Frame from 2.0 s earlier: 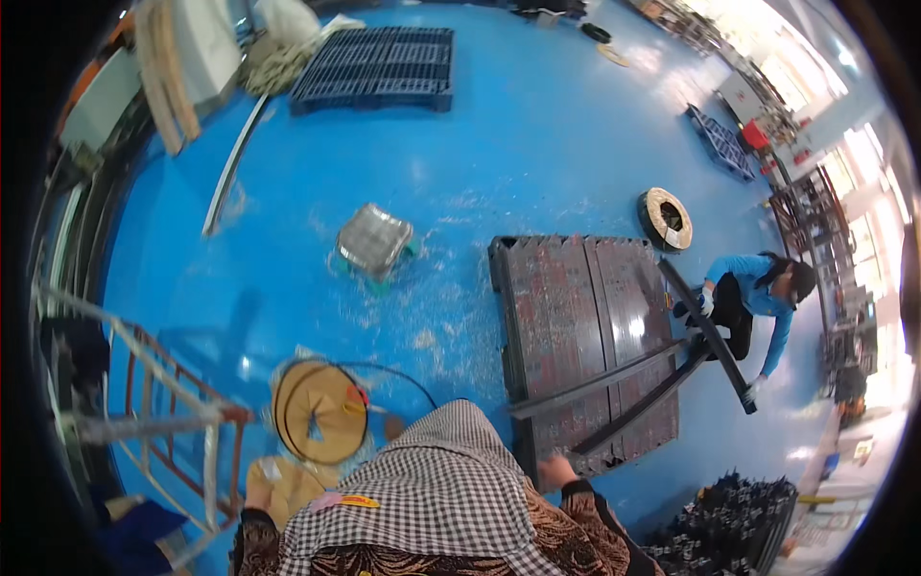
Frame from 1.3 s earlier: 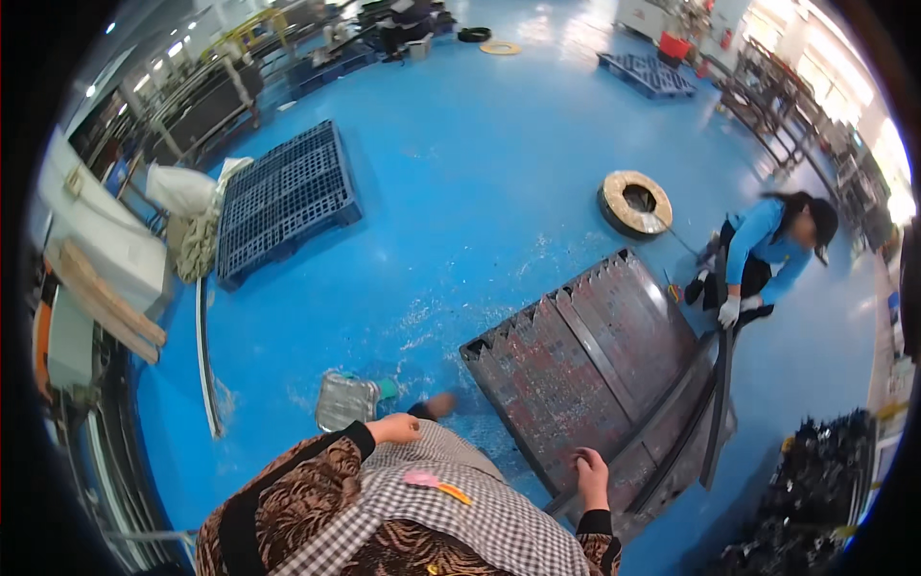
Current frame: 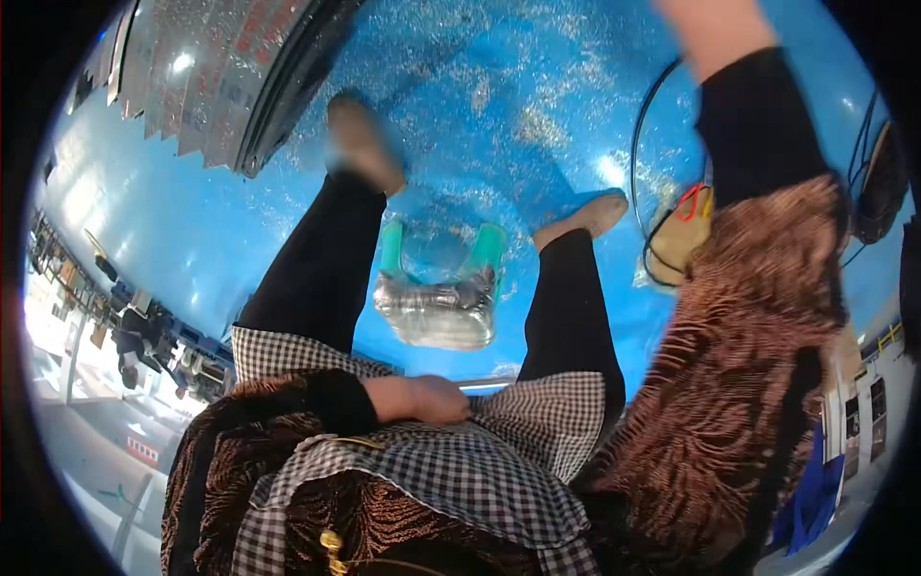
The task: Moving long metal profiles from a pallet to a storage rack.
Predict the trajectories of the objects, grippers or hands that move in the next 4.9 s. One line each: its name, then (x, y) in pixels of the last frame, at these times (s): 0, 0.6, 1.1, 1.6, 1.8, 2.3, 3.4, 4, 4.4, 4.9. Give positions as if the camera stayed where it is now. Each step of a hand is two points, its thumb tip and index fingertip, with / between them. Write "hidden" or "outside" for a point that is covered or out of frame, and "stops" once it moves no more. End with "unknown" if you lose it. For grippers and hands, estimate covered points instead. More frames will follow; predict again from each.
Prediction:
black rubber sealing strip: (635, 158) (635, 158) (635, 158) (635, 158) (637, 221) (727, 341) (671, 398) (606, 424) (545, 416) (520, 422)
left hand: (465, 416)/(454, 398) (494, 334)/(506, 290) (522, 263)/(534, 226) (478, 200)/(483, 176) (493, 170)/(490, 156) (690, 296)/(695, 282) (689, 413)/(705, 425) (586, 538)/(624, 508) (512, 434)/(526, 422) (503, 392)/(519, 389)
right hand: outside (632, 168)/(640, 170) (645, 192)/(648, 193) (624, 224)/(617, 220) (642, 204)/(639, 198) (758, 384)/(766, 382) (700, 394)/(703, 376) (603, 399)/(608, 382) (541, 407)/(537, 395) (505, 413)/(506, 410)

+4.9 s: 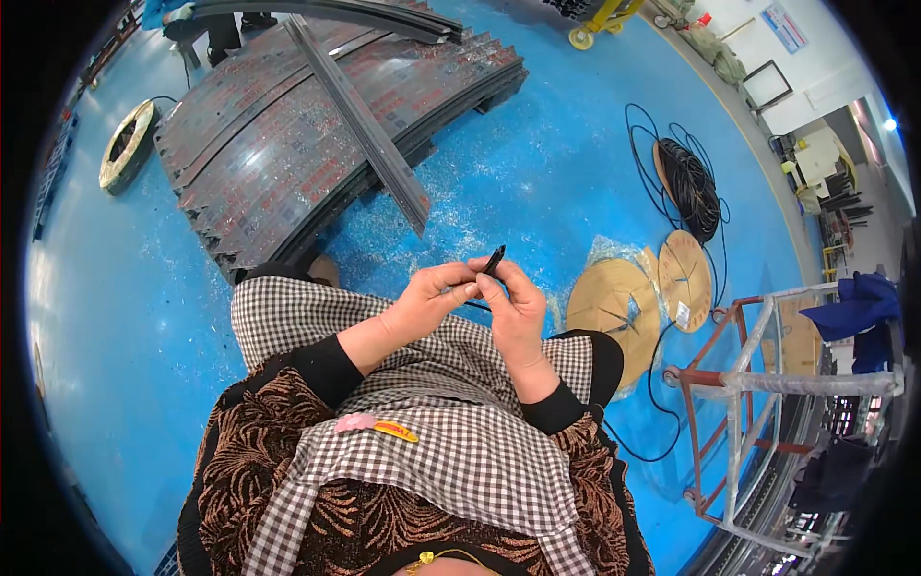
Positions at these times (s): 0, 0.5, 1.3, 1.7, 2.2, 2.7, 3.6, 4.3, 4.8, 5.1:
long dark gray metal profile: (361, 122) (361, 122) (360, 122) (364, 116) (385, 153) outside (364, 142) (331, 160) (335, 183) (329, 203)
black rubber sealing strip: (489, 269) (480, 275) (469, 202) (438, 283) (547, 225) (556, 275) (520, 294) (488, 230) (484, 282) (472, 296)
left hand: (474, 289)/(483, 283) (472, 302)/(468, 294) (409, 196)/(394, 205) (440, 237)/(443, 243) (334, 126)/(342, 125) unknown
right hand: (479, 284)/(476, 268) (485, 255)/(486, 253) (450, 200)/(458, 203) (435, 214)/(441, 204) (518, 264)/(525, 246) (571, 284)/(580, 270) (539, 290)/(547, 269) (450, 241)/(451, 242) (493, 296)/(488, 290) (484, 309)/(480, 299)

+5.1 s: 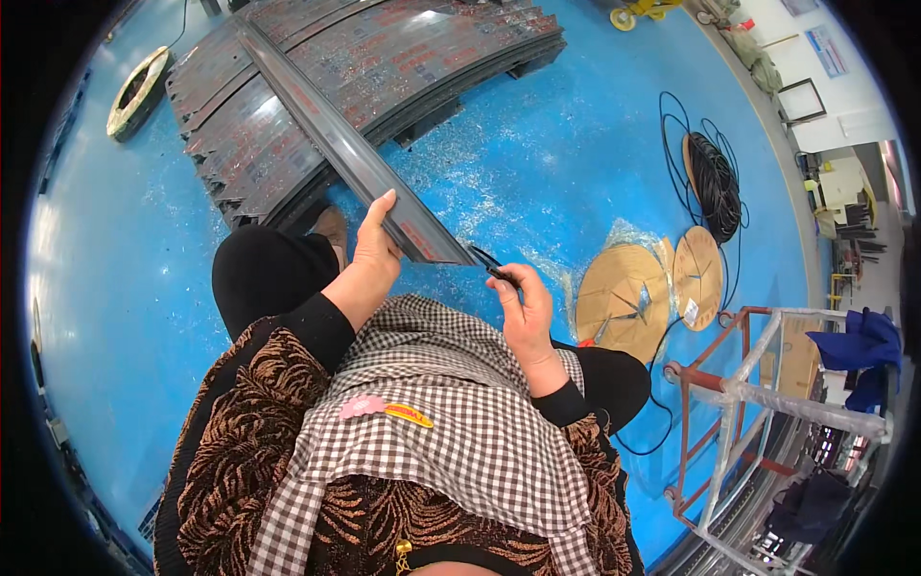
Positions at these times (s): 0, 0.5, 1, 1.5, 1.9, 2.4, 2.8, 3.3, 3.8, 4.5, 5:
long dark gray metal profile: (345, 151) (349, 142) (354, 142) (357, 137) (354, 139) (355, 139) (356, 139) (351, 139) (347, 138) (321, 131) (333, 147)
black rubber sealing strip: (492, 266) (493, 275) (501, 287) (490, 277) (487, 275) (489, 273) (486, 275) (482, 276) (495, 273) (493, 270) (485, 282)
left hand: (387, 194)/(403, 203) (398, 183)/(412, 195) (401, 184)/(415, 194) (402, 181)/(415, 192) (402, 183)/(414, 192) (402, 184)/(414, 191) (402, 185)/(414, 193) (402, 186)/(415, 194) (400, 186)/(415, 195) (389, 188)/(404, 193) (383, 192)/(398, 197)
right hand: (503, 282)/(500, 271) (508, 292)/(508, 278) (522, 277)/(514, 272) (511, 276)/(500, 286) (502, 270)/(496, 283) (502, 270)/(497, 283) (496, 264)/(495, 273) (494, 263)/(493, 270) (503, 270)/(492, 282) (501, 282)/(495, 294) (494, 282)/(486, 296)

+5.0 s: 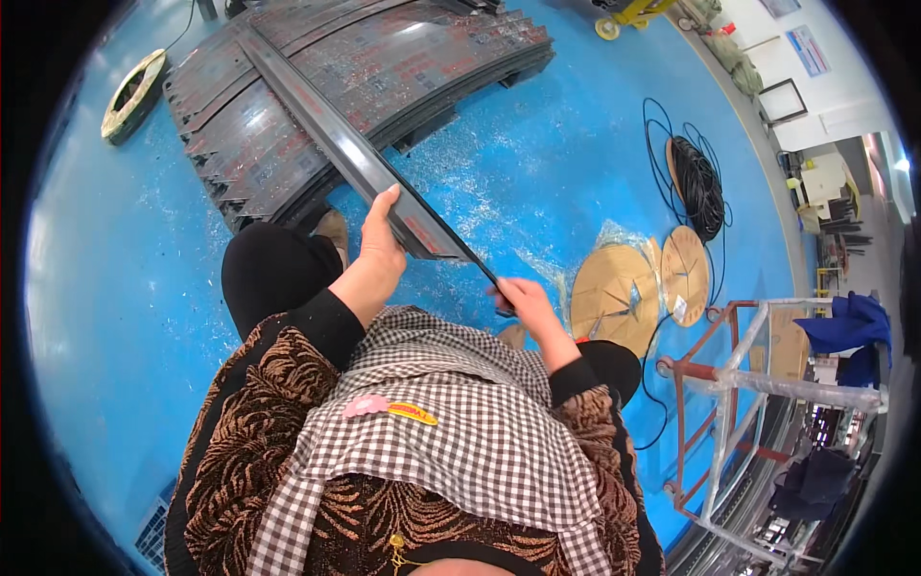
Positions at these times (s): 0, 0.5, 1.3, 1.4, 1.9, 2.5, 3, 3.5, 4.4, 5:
long dark gray metal profile: (343, 145) (348, 142) (355, 143) (356, 142) (362, 154) (361, 147) (369, 140) (347, 133) stops
black rubber sealing strip: (489, 276) (486, 282) (488, 286) (479, 279) (502, 315) (471, 278) (489, 279) (489, 279) (479, 277) (475, 281)
left hand: (392, 189)/(404, 196) (391, 191)/(405, 201) (396, 188)/(409, 201) (396, 187)/(409, 203) (379, 186)/(386, 196) (390, 184)/(394, 194) (403, 179)/(415, 196) (410, 195)/(423, 206) (412, 205)/(422, 214) (409, 210)/(418, 217)
right hand: (498, 276)/(490, 290) (497, 289)/(492, 302) (504, 293)/(501, 304) (489, 280)/(487, 291) (467, 262)/(470, 276) (504, 289)/(505, 295) (510, 284)/(508, 293) (505, 289)/(503, 295) (495, 281)/(495, 287) (481, 272)/(478, 273)

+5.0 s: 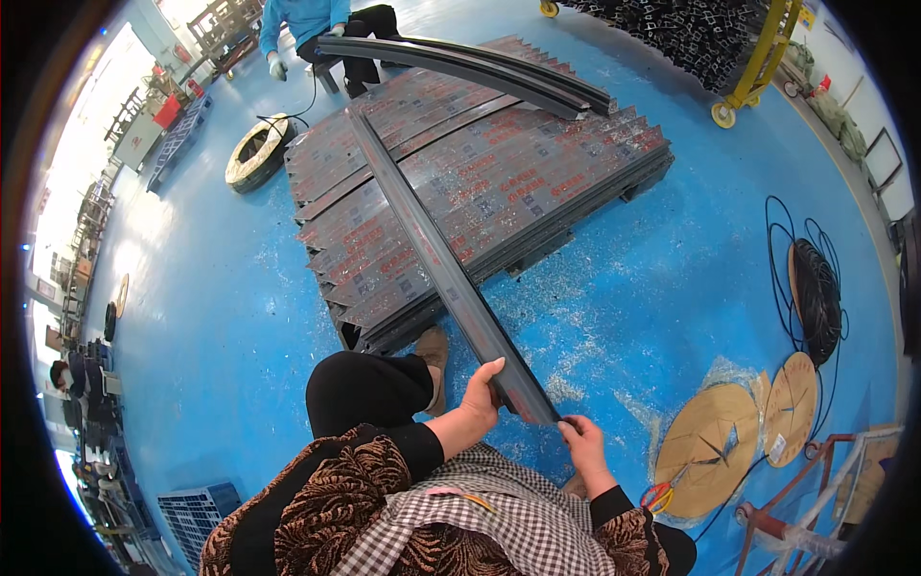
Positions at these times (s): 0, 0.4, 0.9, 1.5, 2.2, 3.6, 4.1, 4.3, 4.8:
long dark gray metal profile: (443, 269) (441, 270) (445, 276) (475, 276) (480, 295) (449, 317) (451, 314) (450, 311) (416, 279)
black rubber sealing strip: (566, 422) (561, 433) (557, 442) (549, 448) stops
scissors with red and yellow handles: (665, 490) (665, 490) (665, 490) (668, 491) (659, 435) (575, 432) (577, 439) (594, 402) (630, 404)
left hand: (499, 361)/(511, 365) (476, 357)/(502, 363) (471, 358)/(498, 365) (484, 311)/(493, 313) (491, 318)/(489, 322) (466, 343)/(476, 352) (466, 343)/(475, 351) (470, 344)/(477, 352) (478, 380)/(478, 372)
right hand: (564, 426)/(563, 425) (554, 432)/(556, 426) (552, 436)/(556, 429) (661, 483)/(659, 489) (647, 438)/(653, 434) (586, 436)/(577, 425) (592, 440)/(585, 431) (599, 409)/(598, 393) (457, 372)/(467, 330)

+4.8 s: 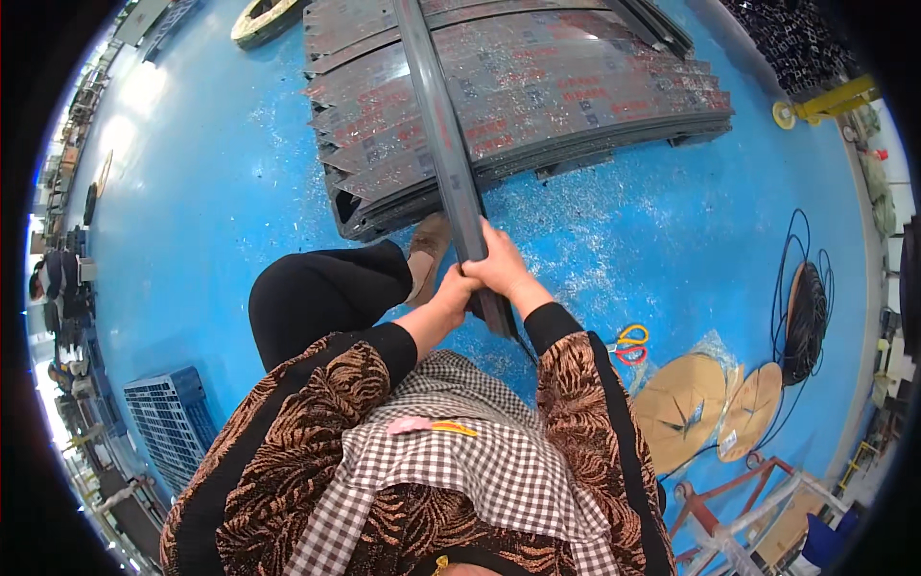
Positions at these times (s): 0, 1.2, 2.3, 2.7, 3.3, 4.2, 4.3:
long dark gray metal profile: (446, 151) (396, 114) stops
long dark gray metal profile: (540, 156) (562, 146) (556, 154) (560, 154) (567, 158) (606, 227) (607, 228)
left hand: (485, 282)/(485, 271) (458, 174)/(449, 145) (455, 160)/(469, 127) (458, 163)/(467, 131) (457, 160)/(467, 128) (464, 154)/(472, 123) (464, 154)/(473, 123)
right hand: (463, 266)/(482, 221) (502, 166)/(504, 166) (520, 177)/(518, 179) (532, 169)/(531, 175) (538, 183)/(532, 181) (597, 242)/(587, 237) (599, 243)/(589, 239)

